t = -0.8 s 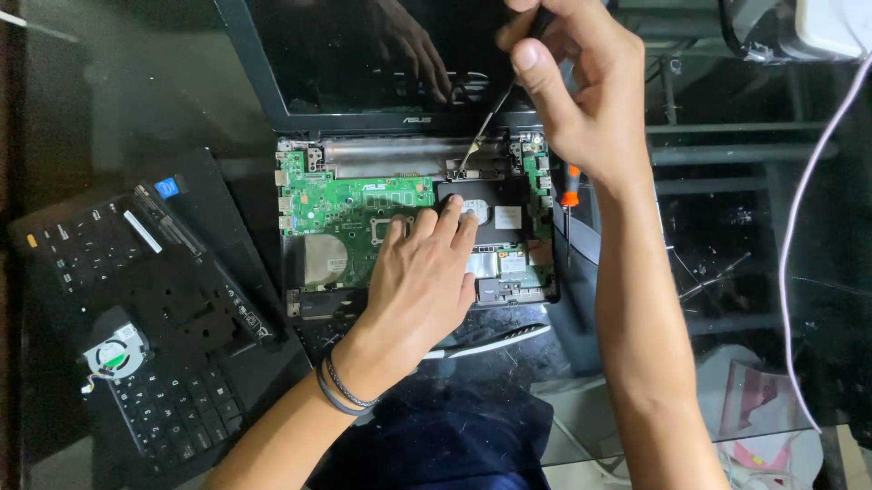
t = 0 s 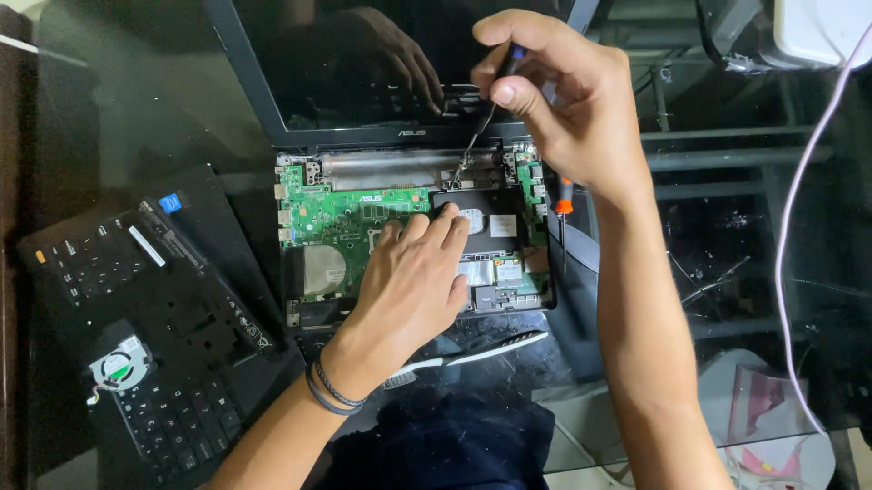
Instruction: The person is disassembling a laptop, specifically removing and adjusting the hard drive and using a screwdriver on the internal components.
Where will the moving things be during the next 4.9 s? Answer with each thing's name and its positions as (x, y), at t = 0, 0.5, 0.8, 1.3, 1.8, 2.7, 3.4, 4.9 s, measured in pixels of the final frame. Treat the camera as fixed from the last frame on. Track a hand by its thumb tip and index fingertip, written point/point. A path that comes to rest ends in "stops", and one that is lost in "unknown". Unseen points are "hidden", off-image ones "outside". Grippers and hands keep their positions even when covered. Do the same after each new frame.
black precision screwdriver with blue cap: (490, 112) (491, 116) (495, 119) (501, 120) (491, 109) (542, 120) (542, 122) (633, 99)
left hand: (461, 272)/(462, 216) (459, 270)/(462, 215) (457, 267)/(460, 216) (455, 266)/(459, 214) (456, 270)/(461, 218) (474, 209)/(471, 206) (462, 207)/(462, 217) (487, 228)/(497, 197)
right hand: (489, 88)/(484, 35) (462, 86)/(487, 68) (482, 97)/(487, 68) (480, 82)/(512, 72) (463, 85)/(501, 71) (561, 81)/(583, 46) (554, 89)/(586, 57) (683, 47)/(731, 10)

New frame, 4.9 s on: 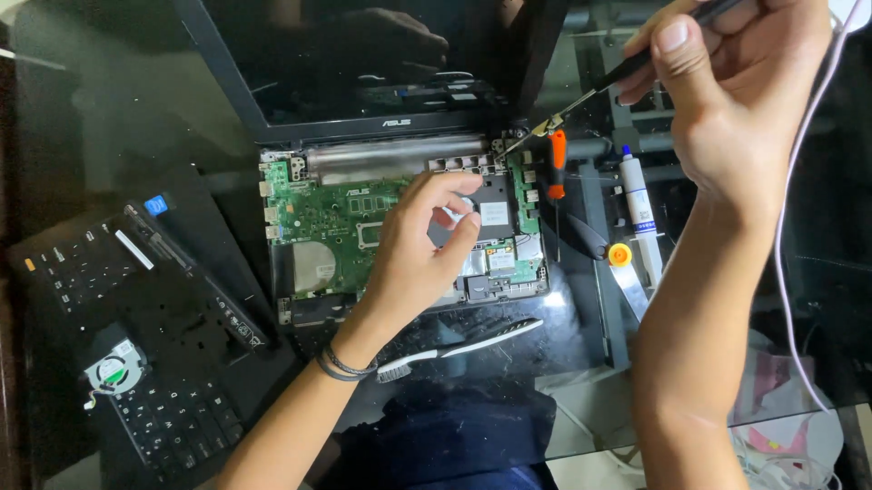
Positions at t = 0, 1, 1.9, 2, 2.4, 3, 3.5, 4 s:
black precision screwdriver with blue cap: (613, 76) (547, 184) (574, 158) (578, 152) (583, 149) (581, 176) (615, 106) (580, 103)
left hand: (473, 218)/(481, 185) (424, 267)/(427, 283) (484, 278)/(483, 263) (486, 274)/(483, 270) (482, 261)/(475, 263) (480, 261)/(475, 259) (494, 256)/(493, 193) (496, 256)/(492, 199)
right hand: (663, 18)/outside (559, 164)/(562, 142) (601, 128)/(612, 102) (608, 122)/(621, 98) (615, 119)/(633, 95) (608, 154)/(640, 121) (634, 71)/(672, 66) (593, 75)/(619, 69)

